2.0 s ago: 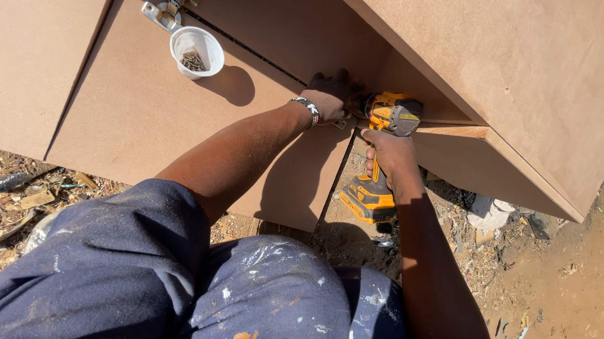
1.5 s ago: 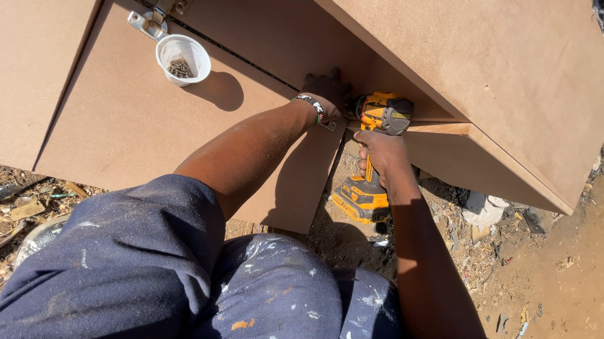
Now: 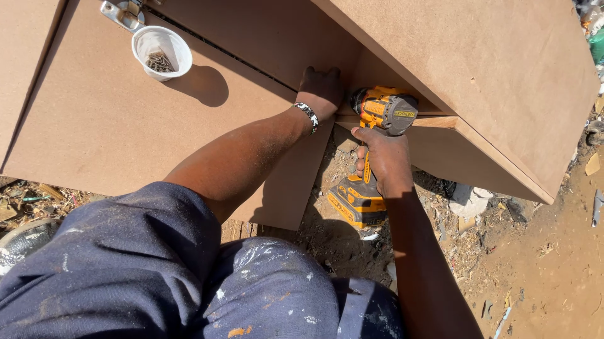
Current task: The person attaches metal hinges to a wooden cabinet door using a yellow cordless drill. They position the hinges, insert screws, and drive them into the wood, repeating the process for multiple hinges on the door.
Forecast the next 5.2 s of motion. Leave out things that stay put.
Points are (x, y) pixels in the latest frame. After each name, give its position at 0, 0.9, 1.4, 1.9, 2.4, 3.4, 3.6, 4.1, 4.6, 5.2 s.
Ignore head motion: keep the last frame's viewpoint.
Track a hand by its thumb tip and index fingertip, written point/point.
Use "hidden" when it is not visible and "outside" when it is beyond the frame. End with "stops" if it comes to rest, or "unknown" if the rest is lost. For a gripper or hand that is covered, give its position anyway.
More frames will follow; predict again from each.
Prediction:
yellow cordless drill: (372, 147) (321, 120) (365, 134) (365, 139) (363, 140) (358, 140) (361, 140) (360, 139) (362, 142) (365, 142)
left hand: (338, 88)/(336, 84) (204, 53)/(198, 57) (296, 98)/(291, 90) (320, 103)/(325, 79) (330, 105)/(327, 79) (333, 103)/(330, 74) (331, 104)/(328, 76) (332, 113)/(335, 83) (320, 107)/(333, 80) (324, 104)/(332, 83)
right hand: (352, 133)/(353, 136) (296, 119)/(290, 116) (345, 121)/(344, 124) (347, 128)/(349, 131) (345, 128)/(348, 134) (341, 126)/(340, 128) (344, 128)/(344, 130) (342, 129)/(343, 137) stops

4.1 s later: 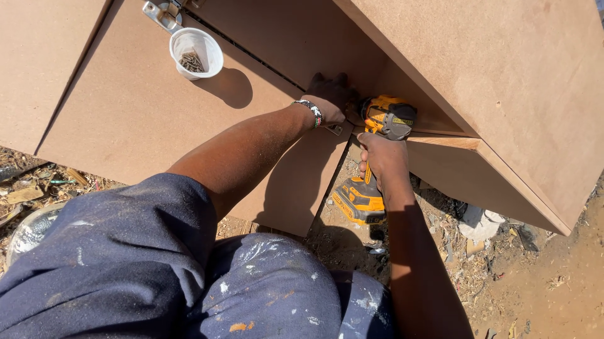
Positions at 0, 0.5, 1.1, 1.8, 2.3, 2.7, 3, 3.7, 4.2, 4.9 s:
yellow cordless drill: (376, 151) (378, 153) (381, 154) (365, 154) (273, 149) (259, 163) stops
metal cabinet hinge: (169, 12) (169, 12) (169, 12) (169, 12) (169, 12) (169, 12) (175, 8) outside (16, 31) outside
left hand: (350, 123)/(356, 94) (339, 116)/(354, 91) (343, 113)/(352, 93) (305, 91)/(298, 80) (200, 60)/(203, 54) (181, 29)/(165, 23) (150, 40)/(152, 43) (53, 10)/(84, 34) (60, 32)/(81, 54) (13, 7)/(39, 40)
right hand: (359, 140)/(360, 147) (361, 143)/(362, 151) (363, 141)/(364, 147) (340, 166)/(350, 146) (272, 175)/(275, 138) (266, 124)/(271, 117) outside outside/(122, 4) (51, 51)/(87, 31) (101, 53)/(91, 2)

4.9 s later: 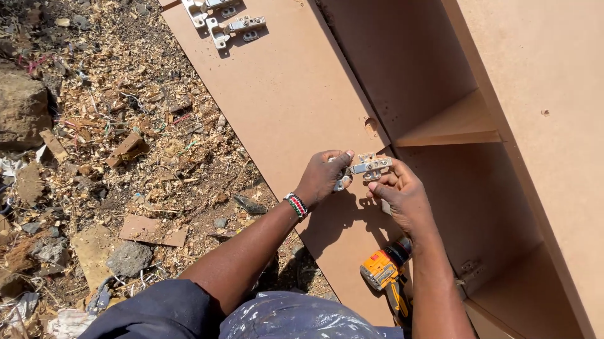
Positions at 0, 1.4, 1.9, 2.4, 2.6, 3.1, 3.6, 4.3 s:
metal cabinet hinge: (364, 169) (295, 114) (280, 92) stops
metal cabinet hinge: (234, 29) (234, 29) (262, 40) (285, 66) (292, 72) (304, 92) (298, 93) (284, 85)
left hand: (353, 154)/(349, 169) (245, 70)/(239, 58) (261, 56)/(258, 39) (279, 83)/(279, 68) (288, 88)/(287, 75) (296, 105)/(301, 91) (293, 108)/(297, 89) (276, 98)/(278, 83)
right hand: (367, 185)/(377, 158) (316, 118)/(312, 109) (301, 58)/(310, 42) (296, 85)/(298, 62) (296, 87)/(305, 69) (328, 71)/(319, 93) (319, 73)/(312, 92) (302, 95)/(301, 78)

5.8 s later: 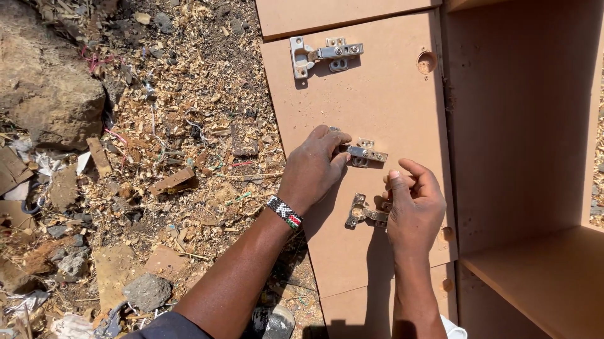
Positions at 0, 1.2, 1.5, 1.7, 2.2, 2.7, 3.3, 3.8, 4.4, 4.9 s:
metal cabinet hinge: (368, 215) (385, 224) (405, 311) (412, 335) outside outside outside outside outside outside
long screw: hidden (423, 275) hidden hidden hidden hidden outside outside outside outside
left hand: (348, 158)/(350, 141) (378, 228)/(371, 213) (395, 302)/(389, 290) (408, 282)/(401, 300) outside outside outside outside outside outside
right hand: (396, 173)/(400, 163) (421, 279)/(409, 275) (410, 301)/(407, 293) (430, 317)/(419, 323) outside outside outside outside outside outside

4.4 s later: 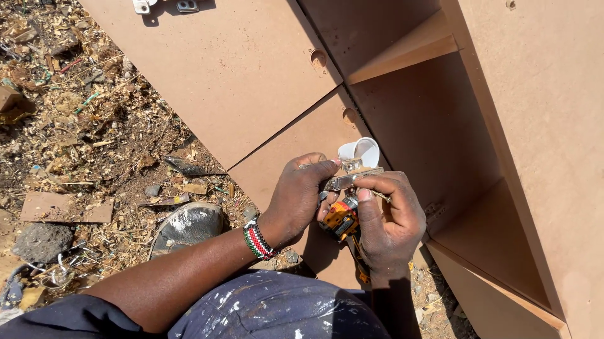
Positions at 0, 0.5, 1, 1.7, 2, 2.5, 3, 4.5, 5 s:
long screw: (380, 196) (370, 190) (364, 188) (362, 187) hidden hidden hidden hidden (369, 192)
right hand: (363, 185)/(360, 178) (355, 179)/(349, 171) (348, 178)/(345, 172) (348, 178)/(343, 173) (348, 180)/(343, 178) (348, 179)/(345, 174) (346, 179)/(342, 174) (352, 177)/(345, 174) (353, 182)/(350, 180)

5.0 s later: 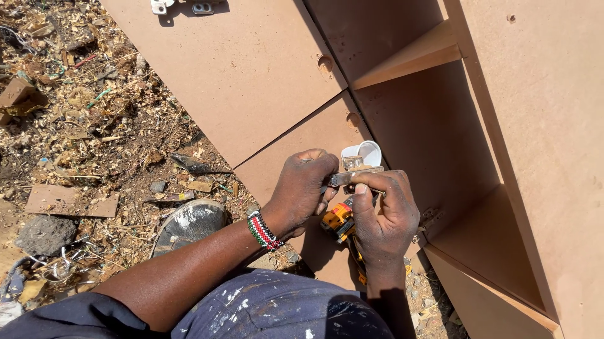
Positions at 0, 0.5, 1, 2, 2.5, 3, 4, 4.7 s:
metal cabinet hinge: (348, 175) (356, 179) (349, 173) (348, 172) (322, 142) (295, 118) (304, 131) (304, 131)
metal cabinet hinge: (429, 218) (429, 218) (429, 218) (429, 218) (429, 218) (414, 214) (396, 209) (352, 201)
long screw: (377, 191) (411, 211) (375, 209) (397, 199) (387, 177) (411, 179) (393, 184) hidden
left hand: (341, 168)/(329, 178) (344, 168)/(335, 174) (334, 161)/(329, 167) (336, 158)/(330, 167) (316, 122)/(316, 141) (297, 143)/(289, 135) (391, 187)/(376, 195) (349, 172)/(347, 188)
right hand: (361, 181)/(358, 179) (391, 205)/(378, 197) (362, 204)/(352, 200) (379, 190)/(373, 182) (377, 172)/(375, 162) (406, 173)/(393, 176) (401, 220)/(400, 221) (342, 187)/(348, 202)

